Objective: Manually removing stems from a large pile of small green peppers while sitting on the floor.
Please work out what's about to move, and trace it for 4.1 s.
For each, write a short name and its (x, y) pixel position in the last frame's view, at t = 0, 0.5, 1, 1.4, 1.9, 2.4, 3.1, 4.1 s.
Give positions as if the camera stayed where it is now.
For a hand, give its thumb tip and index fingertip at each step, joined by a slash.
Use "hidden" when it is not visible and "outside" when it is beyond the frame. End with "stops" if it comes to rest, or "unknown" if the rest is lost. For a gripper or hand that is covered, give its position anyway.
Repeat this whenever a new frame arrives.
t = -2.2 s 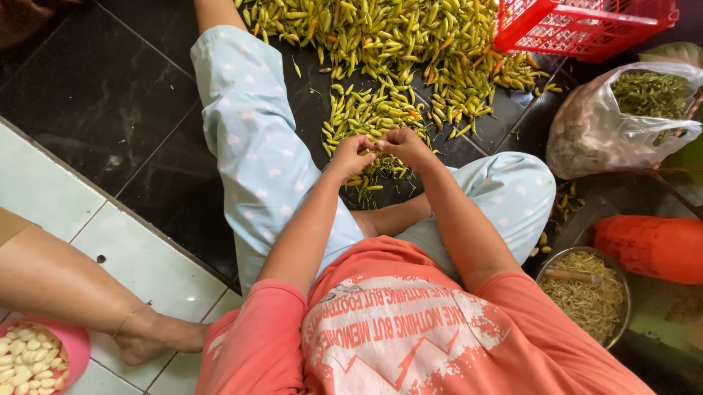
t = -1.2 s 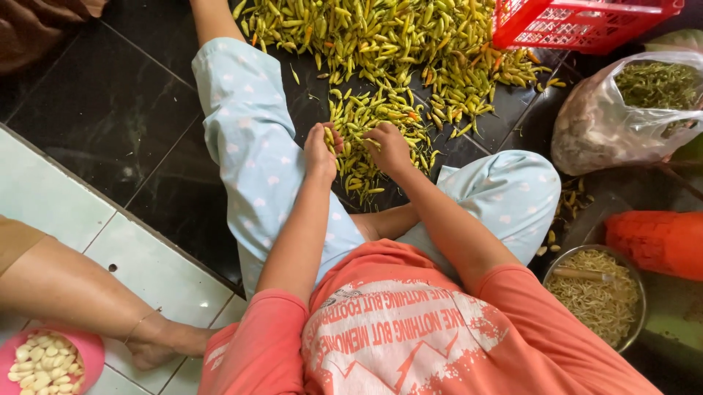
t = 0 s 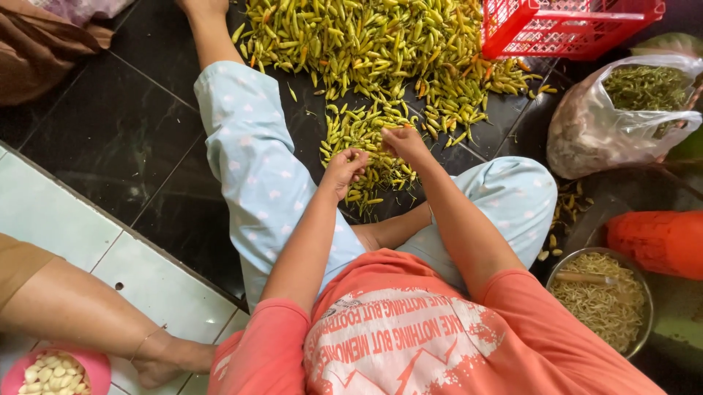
small pile of green peppers: (369, 137) (365, 153) (389, 147) stops
handful of green peppers: (356, 166) (342, 162) (342, 156) (347, 160) (358, 158) stops
left hand: (367, 154)/(364, 156) (336, 144)/(338, 151) (344, 140)/(341, 144) (353, 146)/(349, 147) (378, 158)/(371, 156) (355, 145)/(361, 148) (367, 155)/(365, 156) (367, 151)/(363, 152)
right hand: (383, 131)/(381, 140) (371, 151)/(375, 133) (406, 159)/(406, 134) (388, 168)/(389, 161) (374, 151)/(380, 150) (396, 151)/(397, 143) (371, 151)/(373, 154) (372, 159)/(370, 148)

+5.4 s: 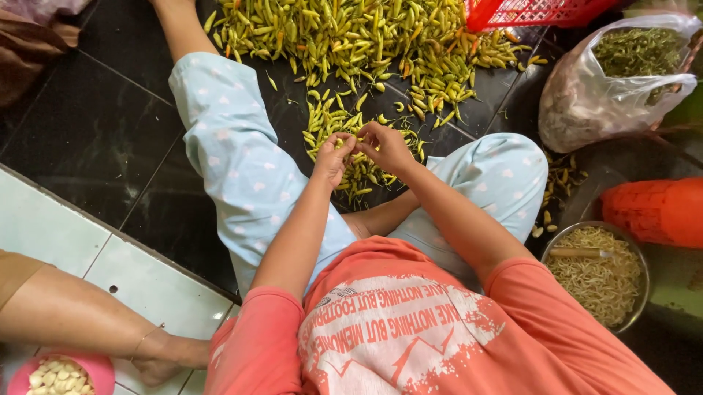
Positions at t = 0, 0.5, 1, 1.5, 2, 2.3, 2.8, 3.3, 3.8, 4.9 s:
handful of green peppers: (343, 146) (327, 141) (325, 139) (346, 144) (335, 148) (328, 145) (344, 151) (344, 151) (344, 152) (351, 158)
left hand: (355, 136)/(350, 137) (327, 127)/(328, 127) (333, 129)/(326, 124) (364, 139)/(356, 136) (340, 131)/(342, 123) (325, 127)/(328, 125) (351, 134)/(346, 135) (364, 148)/(360, 144) (361, 145)/(351, 141) (364, 158)/(366, 152)
right hand: (359, 147)/(361, 136) (353, 153)/(354, 153) (365, 158)/(363, 148) (363, 137)/(365, 131) (367, 142)/(363, 139) (364, 148)/(364, 144) (359, 137)/(361, 133) (376, 118)/(375, 126) (371, 148)/(374, 140) (369, 138)/(372, 143)

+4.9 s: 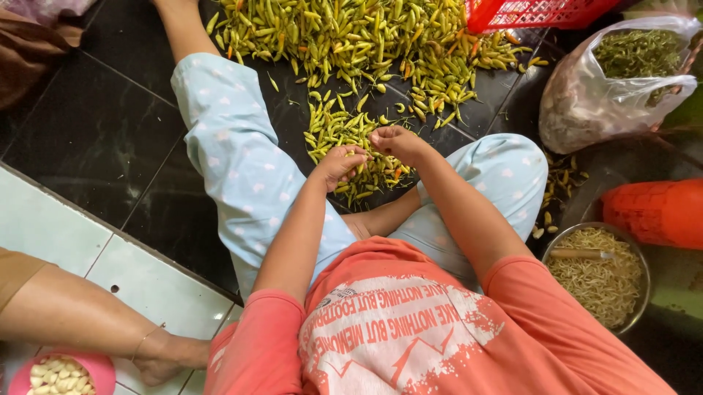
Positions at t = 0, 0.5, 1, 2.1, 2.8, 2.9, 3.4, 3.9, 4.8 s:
small pile of green peppers: (373, 160) (373, 160) (373, 160) (356, 165) (374, 168) stops
handful of green peppers: (353, 159) (346, 160) (343, 154) (324, 160) (338, 152) (340, 155) (353, 163) (354, 154) (351, 149)
left hand: (366, 159)/(367, 153) (348, 141)/(347, 140) (350, 135)/(347, 140) (311, 140)/(313, 144) (349, 136)/(343, 139) (352, 139)/(346, 141) (365, 145)/(362, 146) (373, 158)/(371, 151) (368, 151)/(365, 144)
right hand: (371, 139)/(373, 144) (388, 132)/(392, 127) (352, 142)/(354, 140) (332, 151)/(332, 126) (391, 136)/(385, 110) (384, 135)/(387, 105) (363, 141)/(369, 142) (370, 143)/(377, 155) (372, 135)/(374, 141)

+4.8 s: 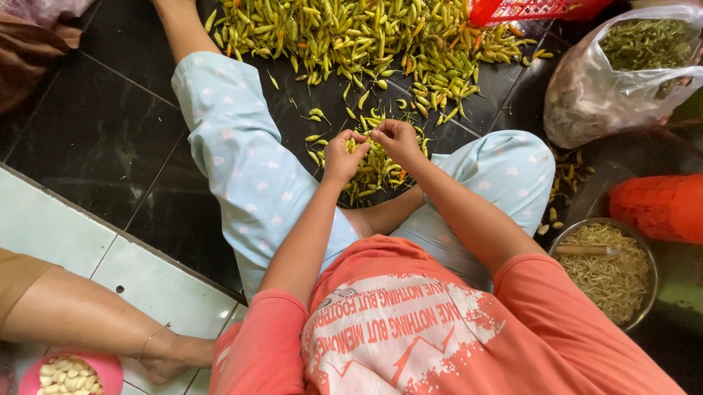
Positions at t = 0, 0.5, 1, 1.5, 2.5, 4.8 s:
small pile of green peppers: (377, 165) (377, 165) (377, 165) (377, 165) (377, 165) (368, 131)
left hand: (368, 148)/(365, 141) (366, 158)/(361, 153) (341, 137)/(345, 138) (354, 138)/(348, 146) (347, 135)/(347, 138) unknown
right hand: (371, 132)/(374, 138) (396, 110)/(401, 118) (377, 150)/(385, 151) (376, 153)/(381, 148) (376, 131)/(369, 130) (313, 151)/(305, 137)

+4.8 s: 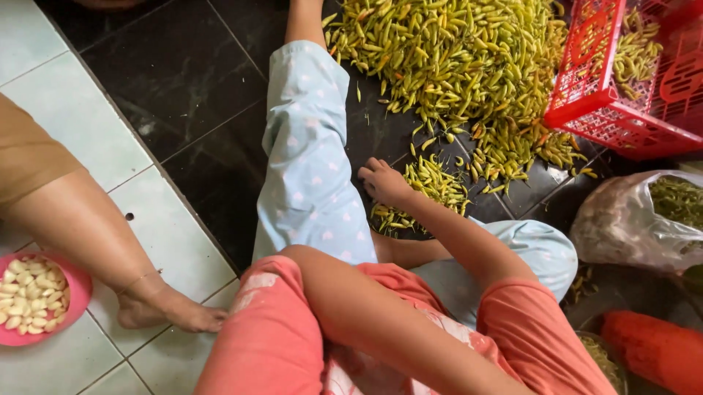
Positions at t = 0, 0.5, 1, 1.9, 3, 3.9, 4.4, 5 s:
small pile of green peppers: (428, 192) (431, 203) (431, 203) (443, 187) (466, 179) stops
handful of green and orange peppers: hidden hidden hidden hidden hidden (426, 200) (423, 214) (419, 205)
right hand: (367, 188)/(365, 173) (444, 178)/(446, 165) (430, 172)/(431, 165) (445, 213)/(463, 181) (416, 242)/(404, 240) (432, 203)/(434, 199) (452, 198)/(455, 201) (428, 206)/(433, 203)

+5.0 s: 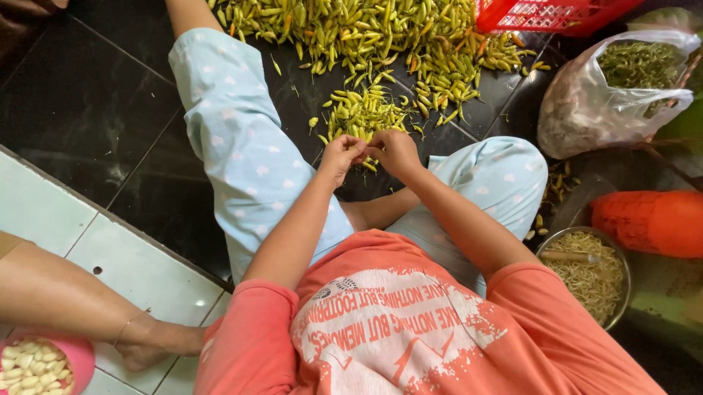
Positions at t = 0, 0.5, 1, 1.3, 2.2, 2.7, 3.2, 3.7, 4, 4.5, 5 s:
handful of green and orange peppers: (361, 151) (309, 127) (338, 140) (357, 148) (334, 131) (333, 134) (328, 127) (337, 137) (332, 133) (333, 124) (330, 129)
left hand: (367, 142)/(362, 142) (305, 120)/(305, 113) (334, 116)/(335, 122) (362, 131)/(361, 135) (345, 121)/(342, 124) (328, 119)/(328, 124) (341, 117)/(336, 118) (335, 120)/(333, 122) (330, 119)/(328, 115) (342, 114)/(341, 112) (320, 114)/(324, 117)
right hand: (366, 150)/(371, 145) (333, 133)/(329, 127) (344, 123)/(346, 119) (364, 133)/(365, 132) (345, 127)/(349, 123) (354, 128)/(354, 120) (346, 110)/(348, 108) (336, 146)/(339, 149) (360, 92)/(363, 88) (350, 112)/(355, 108) (351, 111)/(348, 102)

